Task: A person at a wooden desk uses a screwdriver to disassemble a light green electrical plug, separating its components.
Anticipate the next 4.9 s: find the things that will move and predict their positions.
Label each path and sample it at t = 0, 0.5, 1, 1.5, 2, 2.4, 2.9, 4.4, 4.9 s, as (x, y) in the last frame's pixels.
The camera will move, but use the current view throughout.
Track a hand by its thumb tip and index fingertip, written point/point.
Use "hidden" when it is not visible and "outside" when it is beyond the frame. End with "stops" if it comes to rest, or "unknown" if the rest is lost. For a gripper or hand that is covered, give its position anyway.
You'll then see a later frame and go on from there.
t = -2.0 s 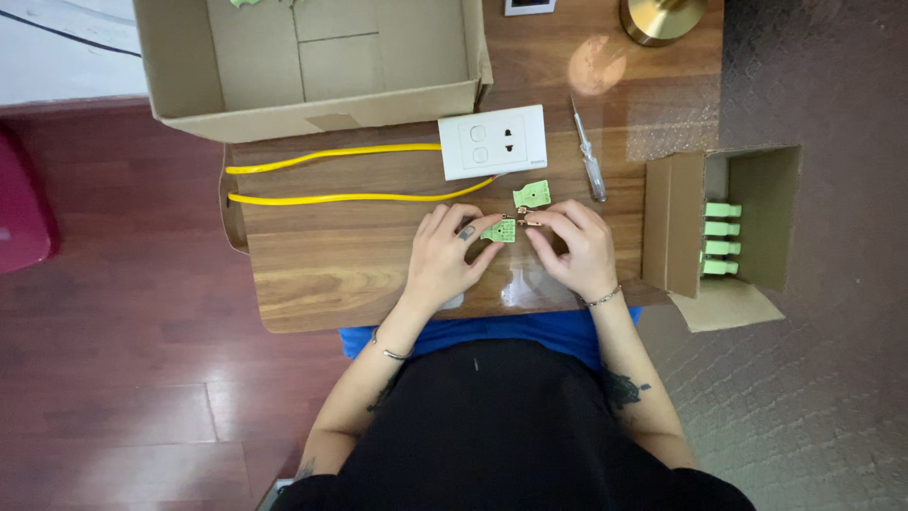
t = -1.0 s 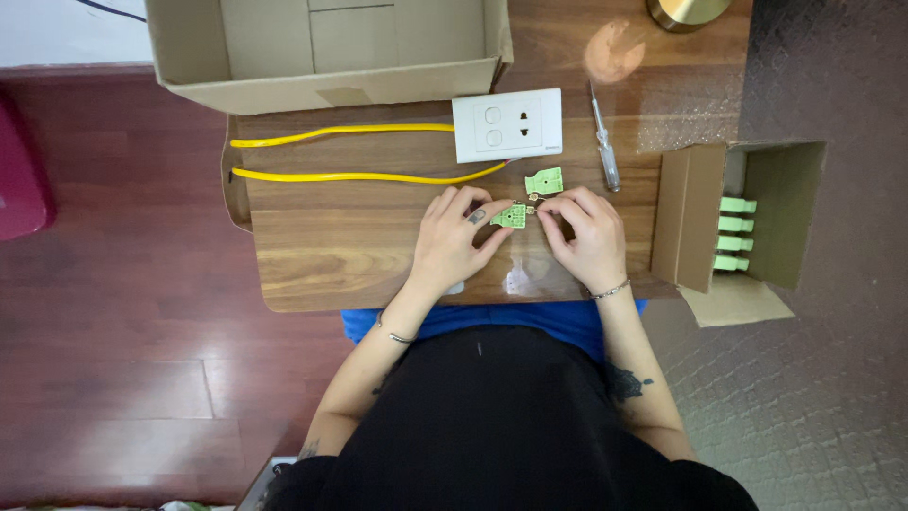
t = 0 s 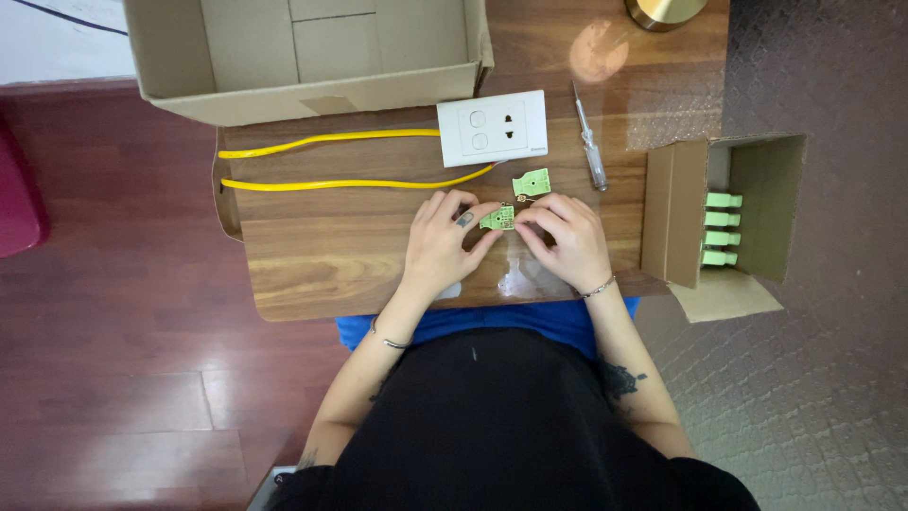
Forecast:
light green plug casing half (cover): (532, 183) (532, 183) (532, 183) (532, 183) (532, 183) (532, 183) (529, 187) (535, 179) (520, 203)
right hand: (520, 222)/(519, 221) (538, 206)/(536, 205) (537, 204)/(537, 204) (524, 214)/(525, 215) (525, 212)/(524, 212) (543, 199)/(536, 193) (545, 195)/(534, 181) (537, 192)/(548, 166) (520, 217)/(528, 190)

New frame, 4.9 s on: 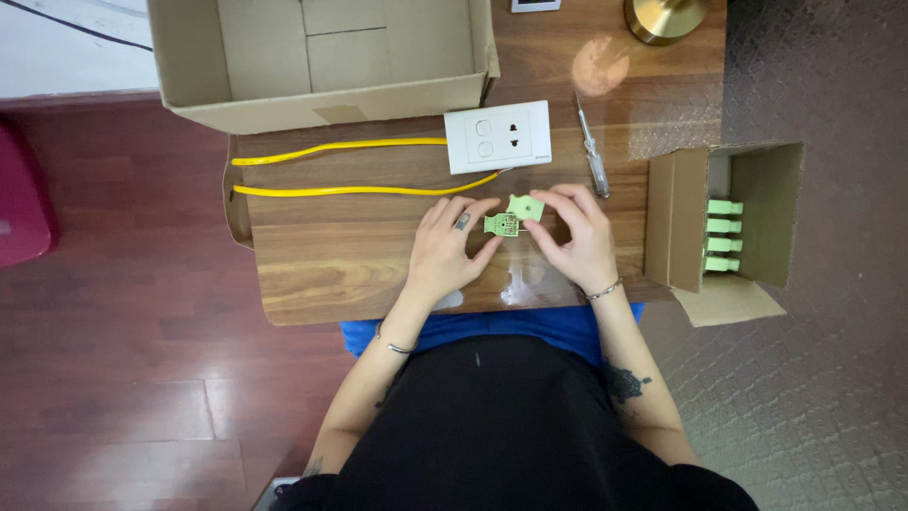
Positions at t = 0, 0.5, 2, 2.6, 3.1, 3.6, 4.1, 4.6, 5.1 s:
light green plug casing half (cover): (525, 209) (505, 224) (504, 230) hidden hidden hidden hidden hidden hidden
left hand: (498, 239)/(499, 203) (496, 239)/(500, 203) (498, 233)/(496, 223) (492, 234)/(498, 221) (482, 220)/(496, 215) (480, 217)/(483, 208) (481, 215)/(480, 211) (497, 224)/(497, 222) (504, 230)/(505, 225)
right hand: (525, 222)/(533, 195) (510, 235)/(511, 212) (514, 233)/(513, 219) stops

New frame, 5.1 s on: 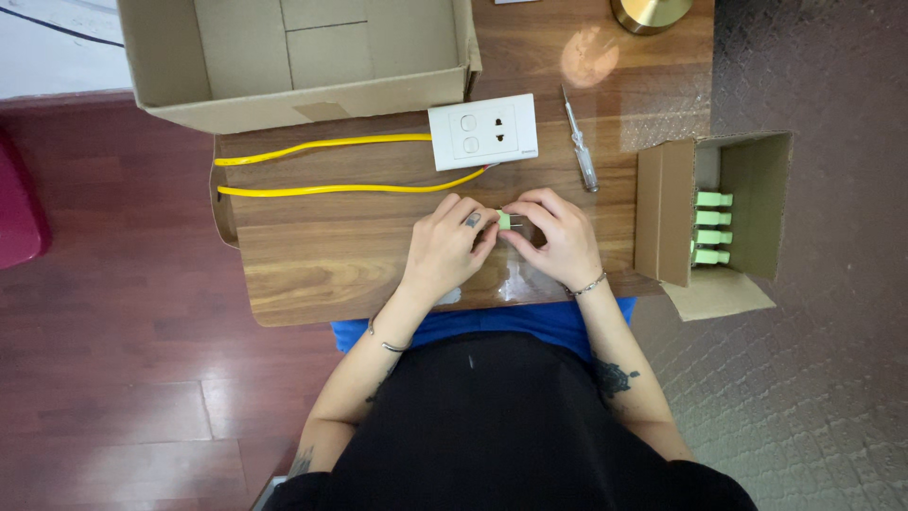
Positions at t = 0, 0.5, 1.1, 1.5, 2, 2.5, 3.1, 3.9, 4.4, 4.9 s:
light green plug casing half (base): (502, 220) (500, 219) (499, 221) (497, 228) (497, 229) (484, 196) (483, 197) (480, 202) (480, 202) (485, 196)
metal plug prong: (516, 224) (515, 225) (516, 225) (514, 233) (508, 206) (501, 181) (501, 182) hidden hidden (504, 181)
metal plug prong: (516, 216) (515, 215) (516, 215) (514, 221) (504, 197) (494, 175) (494, 177) hidden hidden (497, 176)
left hand: (492, 227)/(492, 222) (489, 232)/(491, 222) (486, 235)/(488, 227) (479, 235)/(489, 227) (480, 236)/(490, 226) (479, 213)/(478, 199) stops
right hand: (504, 230)/(506, 211) (503, 230)/(505, 210) (502, 230)/(506, 210) (499, 238)/(501, 217) (504, 233)/(505, 211) (518, 209)/(514, 204) (505, 205)/(505, 207) (492, 203)/(490, 205) (493, 206)/(490, 206) (577, 170)/(589, 158)

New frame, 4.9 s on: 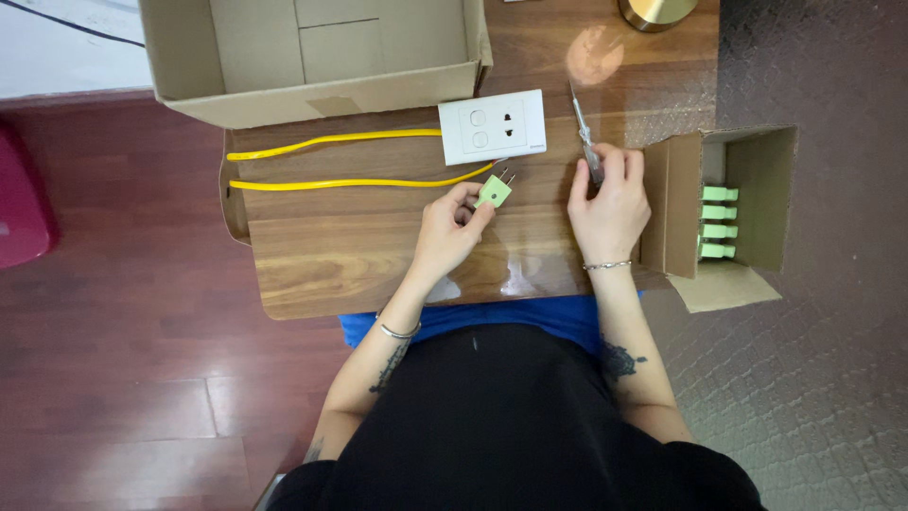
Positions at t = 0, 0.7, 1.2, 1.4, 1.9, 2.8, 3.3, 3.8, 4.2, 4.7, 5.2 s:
light green plug casing half (base): (492, 192) (492, 191) (493, 192) (493, 192) (493, 194) (497, 187) (495, 180) (495, 175) (496, 176) (486, 173) (488, 175)
light green plug casing half (cover): (494, 194) (493, 193) (494, 193) (494, 195) (494, 195) (499, 189) (496, 182) (496, 177) (497, 177) (488, 175) (490, 177)
metal plug prong: (511, 177) (510, 177) (511, 177) hidden hidden (514, 170) (512, 163) (510, 158) (511, 159) (501, 154) (504, 158)
metal plug prong: (504, 172) (503, 171) (504, 172) hidden hidden (506, 164) (504, 158) (504, 151) (505, 152) (494, 150) (496, 152)
clear-handled screwdriver: (586, 136) (581, 182) (541, 222) (542, 221) (537, 218) (547, 209) (545, 198) (546, 189) (549, 187) (538, 188) (540, 192)
small dark screw: (492, 197) (492, 195) (495, 197) (497, 199) (497, 199) (502, 193) (500, 184) (500, 180) (501, 179) (491, 176) (493, 178)
left hand: (486, 207)/(489, 195) (485, 205)/(486, 194) (486, 206)/(486, 194) (488, 207)/(487, 195) (490, 208)/(487, 199) (494, 205)/(493, 192) (495, 198)/(491, 186) (494, 193)/(491, 180) (494, 193)/(491, 180) (486, 191)/(482, 178) (486, 193)/(484, 179)
right hand: (583, 166)/(595, 154) (595, 198)/(600, 190) (558, 234)/(558, 229) (558, 230)/(557, 225) (552, 235)/(557, 223) (561, 217)/(564, 204) (559, 214)/(560, 200) (553, 196)/(560, 177) (564, 195)/(562, 180) (554, 207)/(558, 189) (550, 202)/(557, 188)

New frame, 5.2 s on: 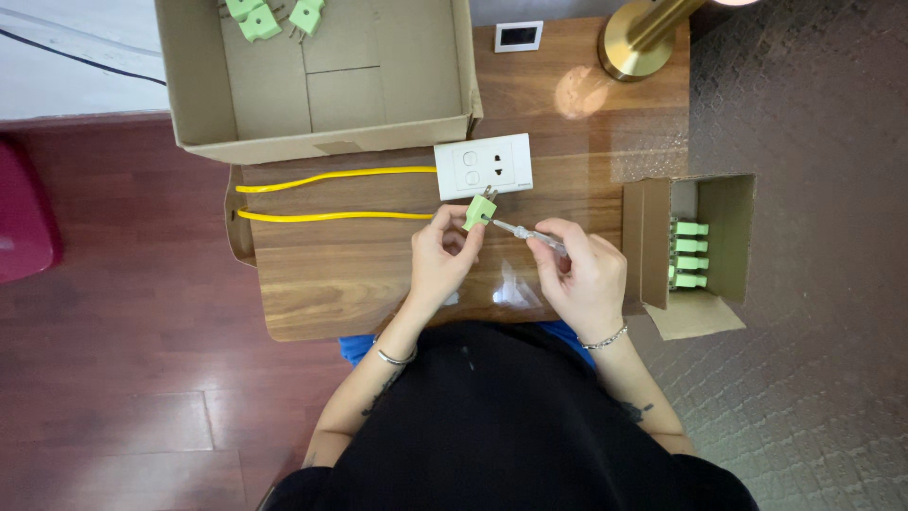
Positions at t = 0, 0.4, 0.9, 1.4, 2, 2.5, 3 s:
right hand: (534, 242)/(540, 229) (534, 252)/(535, 245) (527, 248)/(543, 237) (533, 248)/(549, 244) (524, 242)/(545, 259) (523, 240)/(547, 265) (534, 240)/(558, 263)

